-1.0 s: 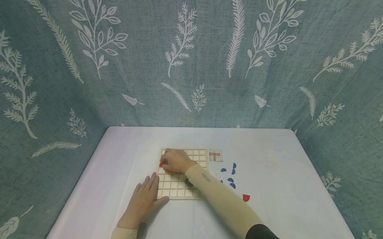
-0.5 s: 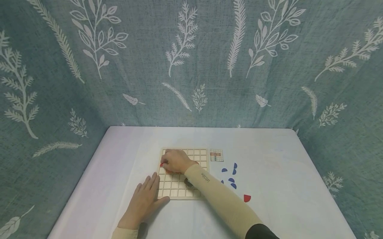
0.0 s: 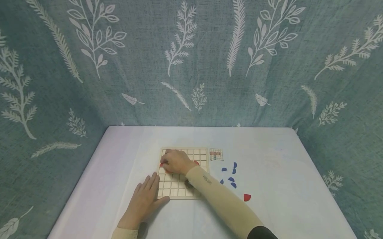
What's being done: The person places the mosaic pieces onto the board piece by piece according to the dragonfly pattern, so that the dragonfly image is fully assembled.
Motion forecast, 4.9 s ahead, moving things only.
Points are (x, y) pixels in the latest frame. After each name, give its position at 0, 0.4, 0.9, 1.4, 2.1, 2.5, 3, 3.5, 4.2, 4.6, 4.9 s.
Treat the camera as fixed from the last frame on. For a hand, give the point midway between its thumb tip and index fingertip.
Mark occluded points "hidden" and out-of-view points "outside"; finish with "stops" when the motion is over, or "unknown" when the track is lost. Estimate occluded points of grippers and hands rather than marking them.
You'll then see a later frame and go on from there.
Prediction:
red quarter-circle piece: (247, 197) (247, 197) (247, 197) (247, 197) (247, 197) (246, 189) (247, 192) (244, 191) (232, 180) (217, 180) (207, 173)
right hand: (158, 163) (163, 162) (187, 164) (221, 168) (239, 195) (237, 189) (240, 191) (239, 189) (228, 180) (213, 180) (204, 173)

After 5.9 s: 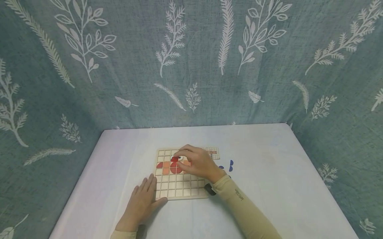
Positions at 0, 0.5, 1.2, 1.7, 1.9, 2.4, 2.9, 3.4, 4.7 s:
red quarter-circle piece: (175, 159) (160, 158) (158, 166) (158, 171) stops
right hand: (171, 159) (156, 158) (154, 166) (155, 170) (155, 171) (154, 172) (155, 171) (168, 166) (213, 169)

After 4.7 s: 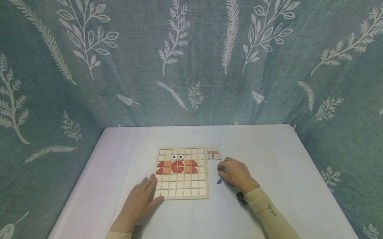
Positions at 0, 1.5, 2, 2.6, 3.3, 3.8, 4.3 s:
blue semicircle piece: (221, 169) (219, 170) (198, 168) (175, 172) (175, 176) (175, 177) hidden
right hand: (214, 170) (212, 170) (193, 168) (169, 173) (169, 177) stops

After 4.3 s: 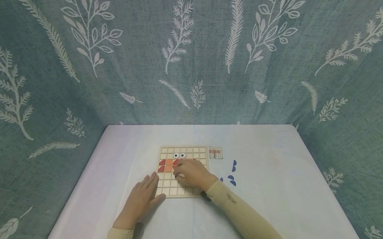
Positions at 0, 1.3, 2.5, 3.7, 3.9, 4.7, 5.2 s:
blue semicircle piece: hidden (233, 182) (232, 183) (205, 175) (200, 173) (185, 172) (181, 175)
right hand: (172, 175) (227, 178) (225, 184) (199, 175) (195, 174) (178, 172) (176, 175)

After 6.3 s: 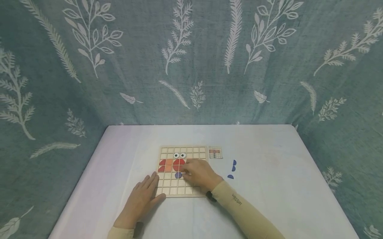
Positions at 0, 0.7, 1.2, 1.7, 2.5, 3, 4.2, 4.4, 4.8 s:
blue semicircle piece: (230, 177) (230, 177) (230, 177) (229, 177) (228, 177) (228, 177) (183, 171) (178, 174) (176, 180)
right hand: (178, 173) (214, 163) (225, 172) (223, 177) (222, 178) (221, 179) (178, 171) (173, 173) (169, 180)

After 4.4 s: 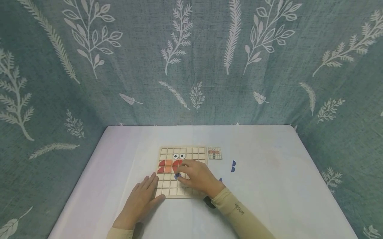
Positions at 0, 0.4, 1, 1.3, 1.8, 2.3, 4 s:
blue semicircle piece: (178, 175) (175, 181) stops
right hand: (173, 174) (169, 180) (169, 182) (168, 183) (169, 184) (170, 185) (214, 181)

